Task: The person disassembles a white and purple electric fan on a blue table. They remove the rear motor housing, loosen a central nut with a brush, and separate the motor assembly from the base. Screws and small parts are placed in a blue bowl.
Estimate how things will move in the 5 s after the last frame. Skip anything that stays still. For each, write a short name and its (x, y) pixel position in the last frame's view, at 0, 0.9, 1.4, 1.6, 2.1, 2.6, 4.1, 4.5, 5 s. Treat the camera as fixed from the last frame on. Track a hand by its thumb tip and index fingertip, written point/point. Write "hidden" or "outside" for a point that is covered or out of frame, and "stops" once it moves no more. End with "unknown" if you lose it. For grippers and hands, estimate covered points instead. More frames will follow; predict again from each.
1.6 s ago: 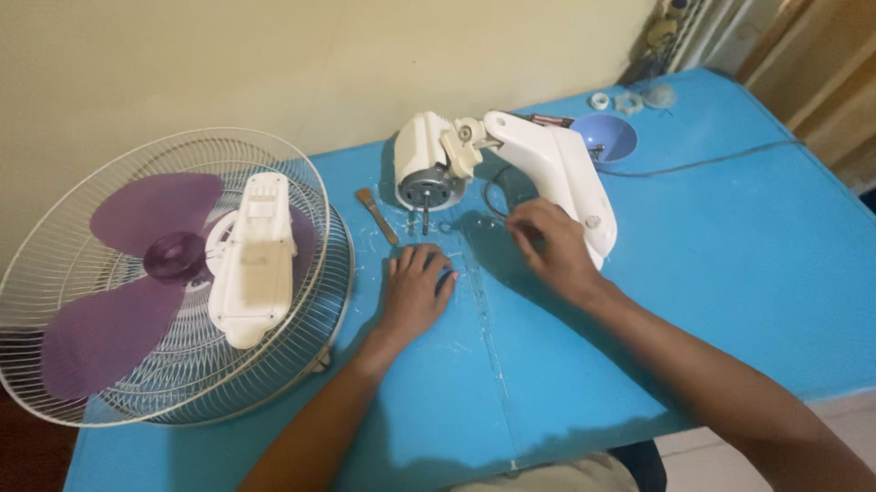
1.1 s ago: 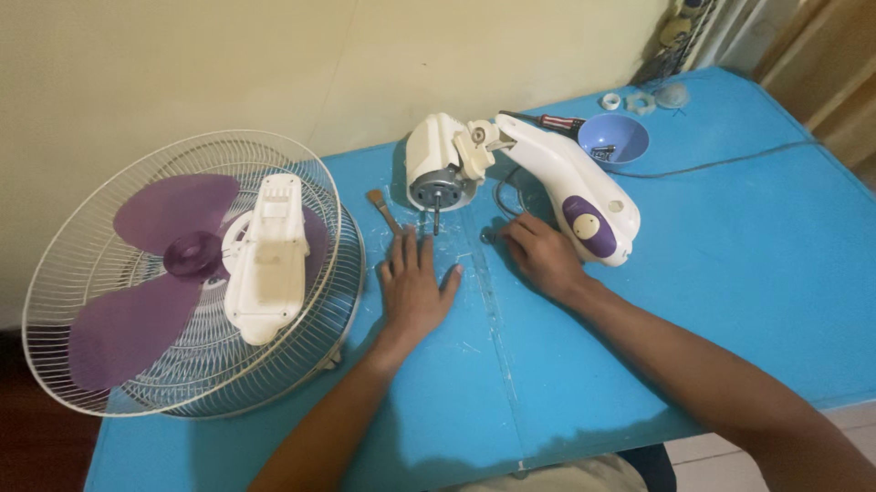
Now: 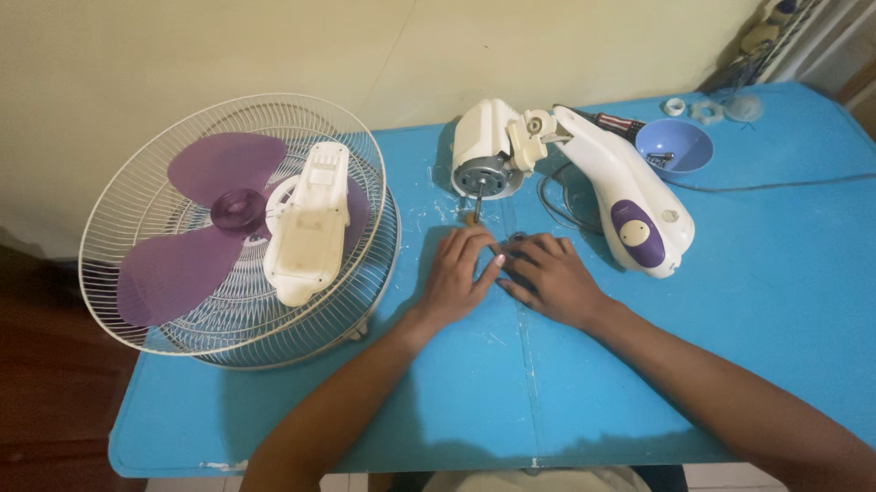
small wooden paintbrush: (479, 230) (502, 263) (609, 71) (608, 86) (590, 95) (599, 98) (576, 114) (572, 117) (553, 118)
left hand: (501, 259)/(492, 241) (513, 274)/(503, 264) (531, 153)/(507, 92) (537, 168)/(510, 107) (539, 175)/(516, 103) (537, 177)/(513, 109) stops
right hand: (505, 287)/(504, 265) (512, 265)/(503, 252) (642, 50)/(632, 63) (611, 83)/(618, 72) (595, 88)/(594, 83) (597, 99)/(599, 88) (577, 116)/(570, 104) (576, 119)/(573, 104) (565, 129)/(557, 112)

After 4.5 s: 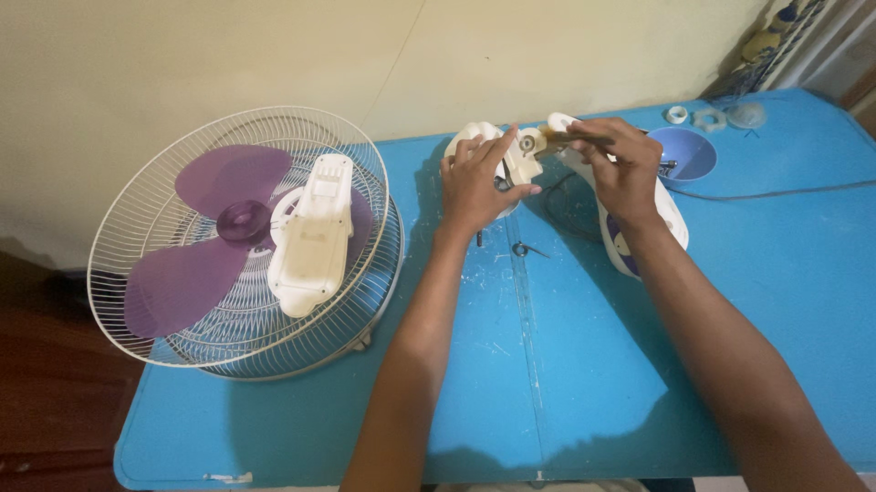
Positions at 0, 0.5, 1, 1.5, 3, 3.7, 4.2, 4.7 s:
small wooden paintbrush: (575, 137) (556, 138) (553, 145) (546, 146) (544, 158) (559, 150) (577, 149) (571, 146)
right hand: (579, 139)/(576, 124) (568, 148)/(560, 132) (559, 151)/(550, 133) (557, 150)/(548, 139) (551, 167)/(537, 153) (565, 149)/(559, 148) (577, 139)/(578, 137) (571, 144)/(562, 145)

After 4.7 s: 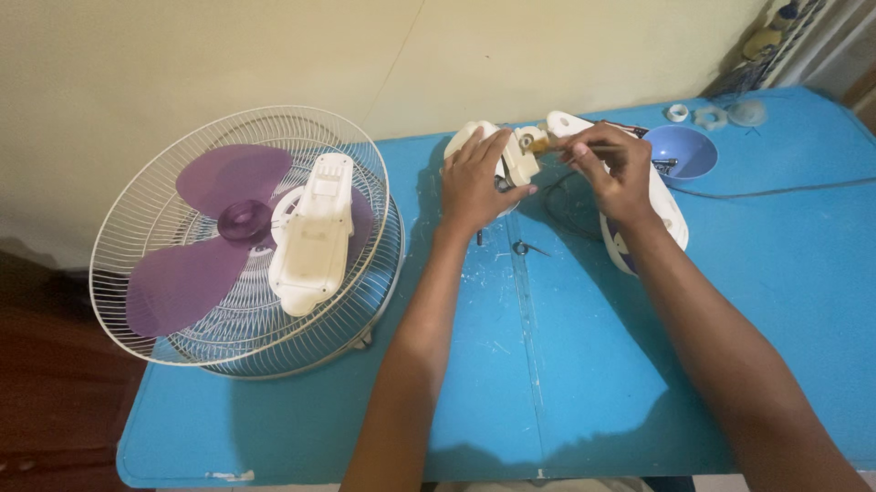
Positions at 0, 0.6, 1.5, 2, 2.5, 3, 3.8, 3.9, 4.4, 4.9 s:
small wooden paintbrush: (572, 146) (558, 137) (564, 159) (557, 158) (553, 163) (552, 166) (588, 145) (587, 143) (604, 124) (570, 142)
right hand: (572, 144)/(564, 145) (565, 146)/(556, 141) (573, 144)/(566, 157) (564, 146)/(550, 146) (551, 162)/(544, 162) (554, 155)/(547, 165) (585, 130)/(580, 139) (590, 128)/(583, 137) (608, 124)/(599, 123) (579, 136)/(572, 141)

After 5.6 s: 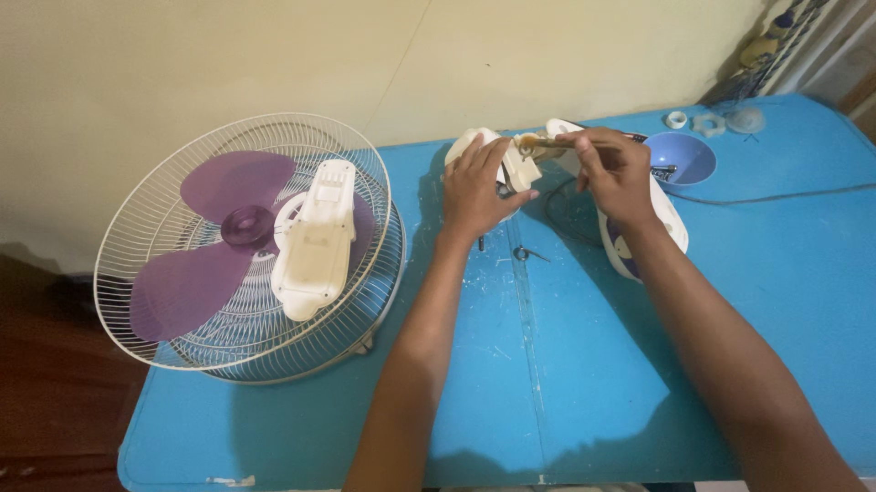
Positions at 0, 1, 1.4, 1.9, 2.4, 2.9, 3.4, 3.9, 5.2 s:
small wooden paintbrush: (564, 144) (547, 155) (547, 151) (546, 158) (562, 146) (571, 148) (568, 139) (573, 150) (573, 144)
right hand: (577, 138)/(564, 140) (552, 163)/(541, 151) (553, 158)/(542, 150) (551, 161)/(545, 157) (575, 142)/(565, 143) (578, 140)/(574, 144) (575, 142)/(569, 139) stops

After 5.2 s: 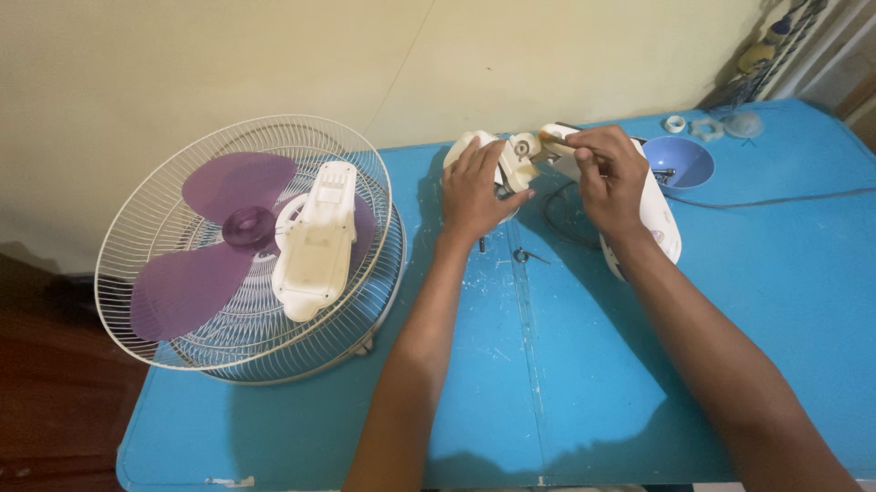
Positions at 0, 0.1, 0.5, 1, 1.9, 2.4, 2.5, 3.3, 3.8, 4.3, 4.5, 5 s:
small wooden paintbrush: (574, 146) (573, 146) (567, 151) (564, 157) (561, 158) (554, 154) (555, 163) (558, 161) (559, 158) (547, 163) (546, 154) (540, 160)
right hand: (578, 144)/(574, 138) (579, 143)/(575, 140) (567, 150)/(569, 142) (566, 150)/(568, 148) (554, 159)/(559, 150) (553, 159)/(555, 152) (556, 154)/(559, 153) (561, 154)/(559, 154) (561, 153)/(562, 154) (549, 163)/(546, 154) (546, 163)/(544, 148) (540, 172)/(532, 157)

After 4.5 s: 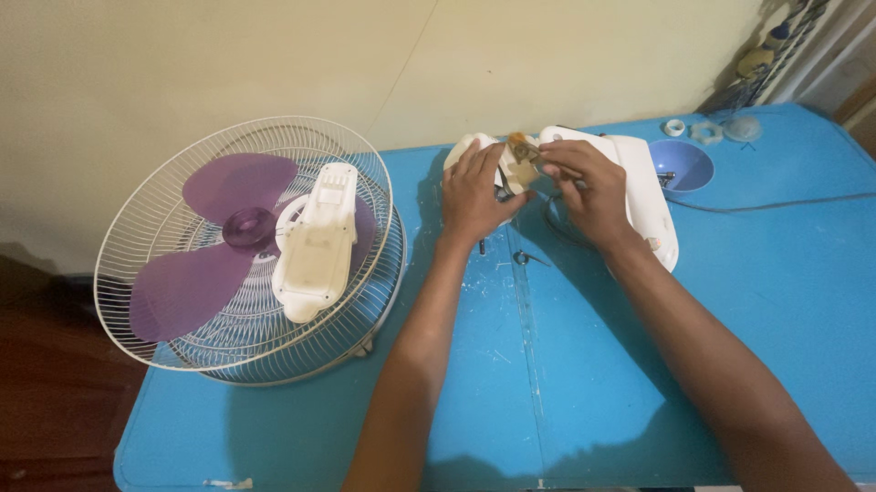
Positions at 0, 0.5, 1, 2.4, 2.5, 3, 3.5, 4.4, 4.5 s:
small wooden paintbrush: (546, 157) (539, 163) (542, 158) (560, 150) (558, 164) (597, 149) (644, 166) (629, 192) (632, 191)
white and purple fan base: (634, 198) (631, 195) (636, 183) (627, 216) (626, 216) (632, 209) stops
left hand: (533, 197)/(500, 144) (534, 198)/(501, 146) (530, 195)/(501, 143) (534, 197)/(507, 146) (534, 197)/(507, 145) (532, 204)/(508, 142) (531, 205)/(509, 141) (537, 199)/(530, 141) (536, 199)/(530, 142)
right hand: (546, 166)/(543, 152) (540, 175)/(532, 160) (547, 172)/(539, 161) (563, 158)/(558, 146) (564, 166)/(563, 156) (619, 139)/(616, 141) (654, 149)/(664, 147) (638, 178)/(646, 180) (641, 174)/(647, 177)

